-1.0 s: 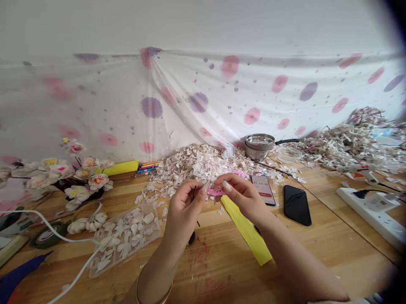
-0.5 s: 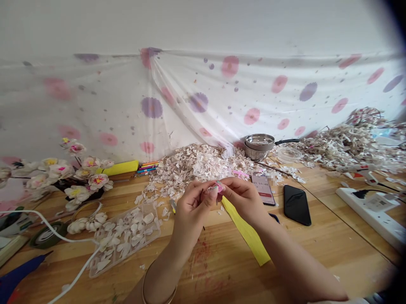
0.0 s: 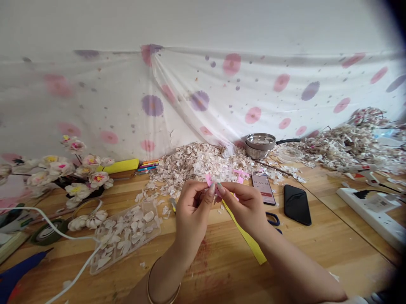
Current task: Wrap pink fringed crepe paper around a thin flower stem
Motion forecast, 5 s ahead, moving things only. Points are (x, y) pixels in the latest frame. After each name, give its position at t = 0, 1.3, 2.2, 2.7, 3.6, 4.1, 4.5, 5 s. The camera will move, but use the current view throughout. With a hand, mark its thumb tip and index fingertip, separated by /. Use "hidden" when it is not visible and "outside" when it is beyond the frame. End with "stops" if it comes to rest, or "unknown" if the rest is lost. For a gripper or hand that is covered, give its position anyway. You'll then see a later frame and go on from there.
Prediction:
pink fringed crepe paper strip on a thin stem: (213, 187) (215, 193) (221, 195) (218, 195) (219, 195) (221, 198) (220, 198) (218, 195)
left hand: (214, 188)/(214, 190) (213, 191)/(213, 200) (219, 196)/(221, 203) (215, 194)/(219, 202) (216, 195)/(220, 202) (218, 195)/(221, 203) (216, 195)/(219, 204) (214, 195)/(219, 203)
right hand: (218, 190)/(213, 196) (222, 193)/(217, 195) (224, 197)/(225, 207) (222, 196)/(222, 201) (220, 194)/(221, 201) (219, 191)/(227, 209) (223, 190)/(222, 206) (220, 193)/(221, 203)

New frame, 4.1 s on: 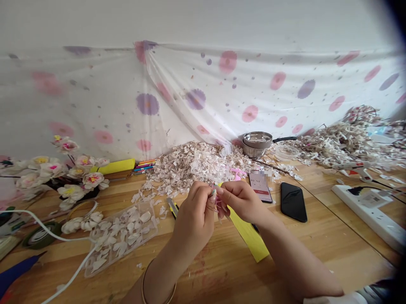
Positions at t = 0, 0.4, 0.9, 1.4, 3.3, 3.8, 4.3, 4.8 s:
pink fringed crepe paper strip on a thin stem: (216, 198) (215, 197) (213, 194) (214, 194) (206, 192) stops
left hand: (213, 194)/(216, 202) (211, 194)/(214, 203) (209, 194)/(214, 203) (210, 194)/(215, 201) (203, 193)/(205, 198) stops
right hand: (214, 190)/(222, 208) (218, 190)/(217, 205) (214, 193)/(216, 202) (213, 193)/(218, 209) (293, 195)/(298, 184) (291, 196)/(298, 186) (304, 193)/(303, 186) (297, 190)/(301, 184)

